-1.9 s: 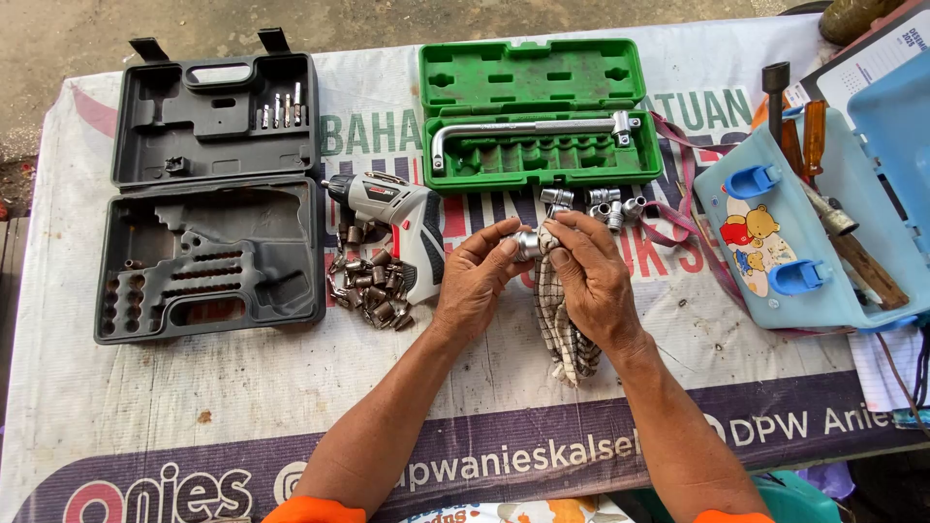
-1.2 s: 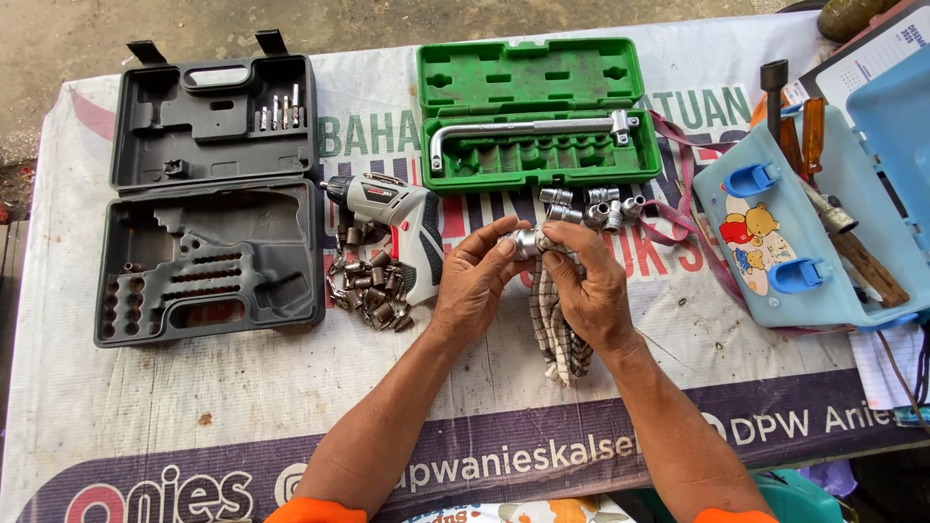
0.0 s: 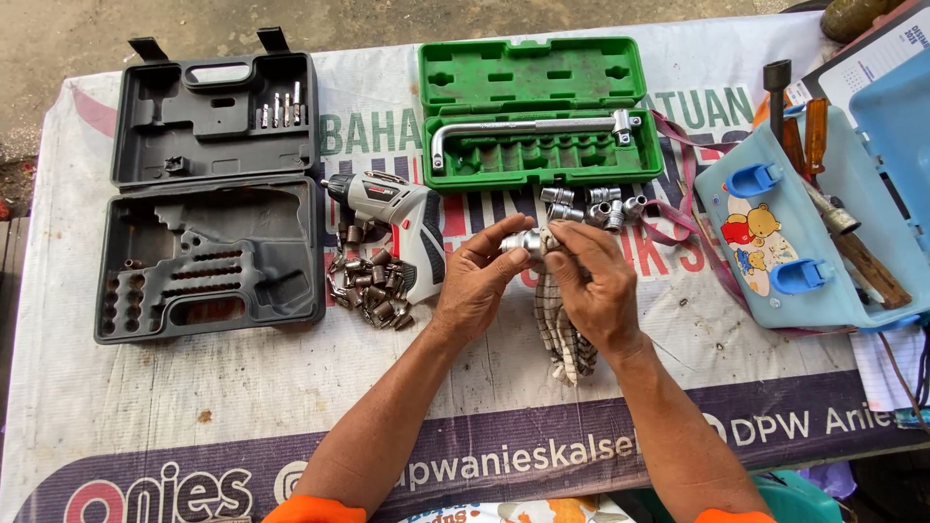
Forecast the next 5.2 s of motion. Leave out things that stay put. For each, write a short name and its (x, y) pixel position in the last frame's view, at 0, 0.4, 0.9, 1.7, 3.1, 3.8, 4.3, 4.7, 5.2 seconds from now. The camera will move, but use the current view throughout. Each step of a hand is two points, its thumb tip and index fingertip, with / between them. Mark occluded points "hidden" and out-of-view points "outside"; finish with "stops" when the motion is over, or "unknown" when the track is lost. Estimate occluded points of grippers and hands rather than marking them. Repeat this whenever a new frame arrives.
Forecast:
right hand: (552, 250)/(554, 223) (546, 253)/(549, 227) (553, 251)/(550, 233) (540, 263)/(538, 245) (542, 257)/(550, 238) (547, 257)/(552, 234) (553, 252)/(557, 235) (550, 253)/(555, 238) (545, 256)/(548, 238)

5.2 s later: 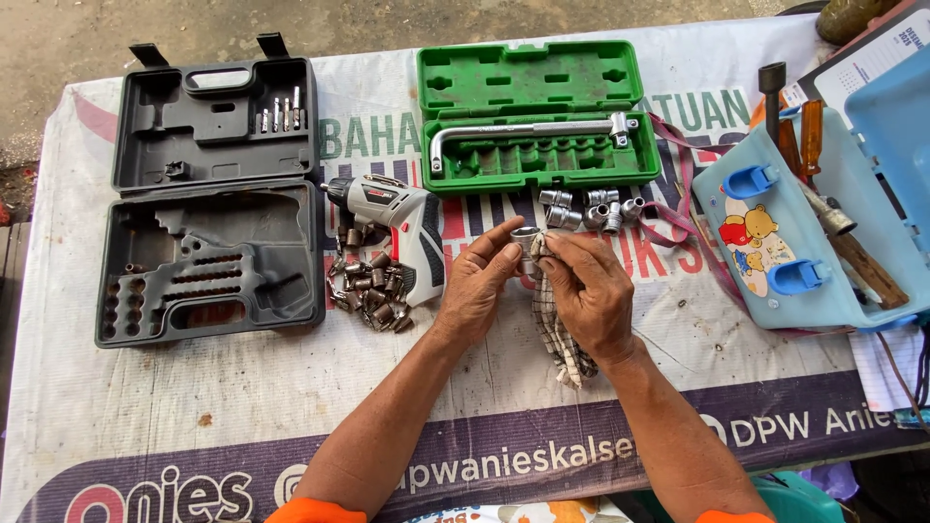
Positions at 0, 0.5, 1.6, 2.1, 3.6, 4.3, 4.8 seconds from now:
left hand: (520, 248)/(520, 219) (508, 242)/(514, 217) (502, 237)/(509, 214) (502, 242)/(509, 219) (532, 264)/(521, 244) (531, 261)/(528, 230) (530, 262)/(526, 229)

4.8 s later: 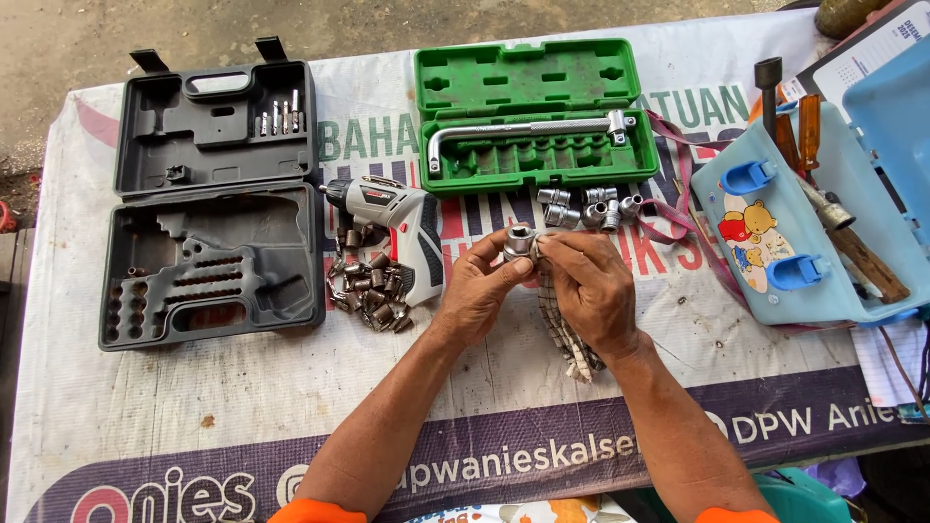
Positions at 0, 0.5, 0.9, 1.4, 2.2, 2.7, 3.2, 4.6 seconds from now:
left hand: (528, 260)/(524, 228) (528, 263)/(522, 231) (538, 269)/(521, 229) (523, 256)/(515, 217) (505, 239)/(511, 215) stops

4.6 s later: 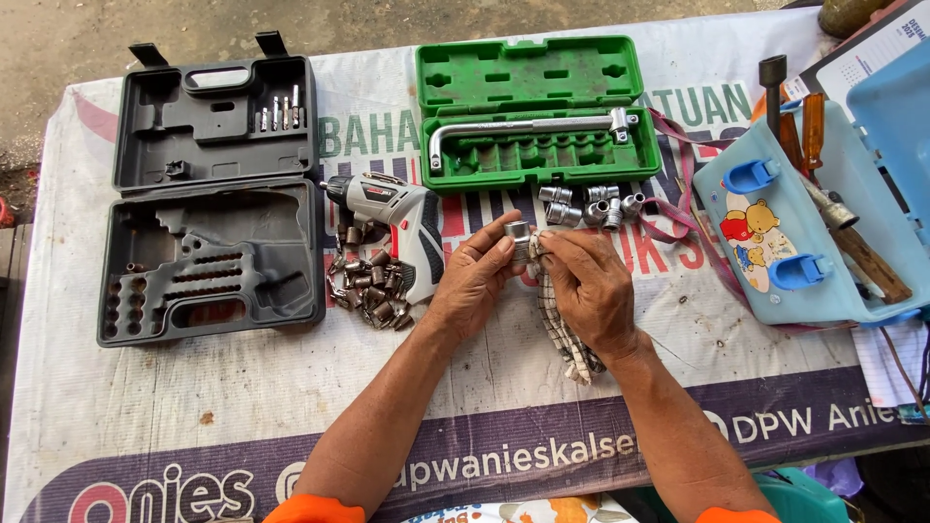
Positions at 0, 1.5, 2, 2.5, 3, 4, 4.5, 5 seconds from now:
chrome socket: (517, 240) (522, 240) (525, 234) (528, 236) (533, 229) stops
left hand: (510, 241)/(515, 213) (521, 250)/(517, 214) (518, 242)/(516, 211) (522, 246)/(518, 214) (531, 241)/(527, 208) stops
right hand: (546, 252)/(540, 237) (543, 253)/(542, 240) (535, 255)/(540, 238) (541, 251)/(543, 236) (546, 249)/(546, 232) stops

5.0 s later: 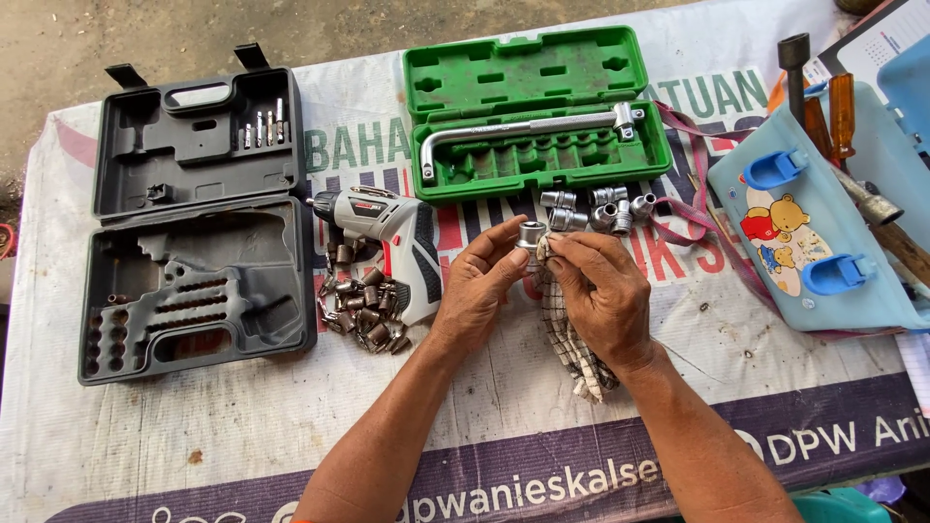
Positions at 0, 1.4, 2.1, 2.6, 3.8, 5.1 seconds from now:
left hand: (525, 250)/(520, 217) (549, 273)/(534, 227) (544, 269)/(532, 226) (539, 269)/(523, 224) (526, 254)/(524, 219) (535, 263)/(524, 216)

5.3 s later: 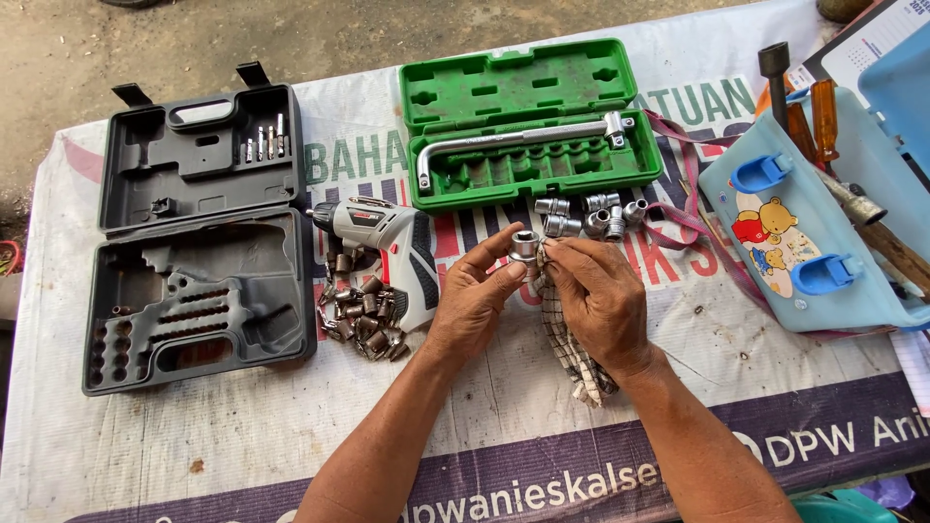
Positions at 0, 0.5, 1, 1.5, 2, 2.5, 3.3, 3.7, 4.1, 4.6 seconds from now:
left hand: (523, 265)/(515, 227) (531, 268)/(521, 224) (539, 281)/(521, 237) (532, 274)/(525, 243) (532, 272)/(519, 232) (514, 257)/(514, 220) (516, 259)/(513, 224) (508, 257)/(499, 219) (516, 257)/(512, 239) (520, 263)/(518, 236)

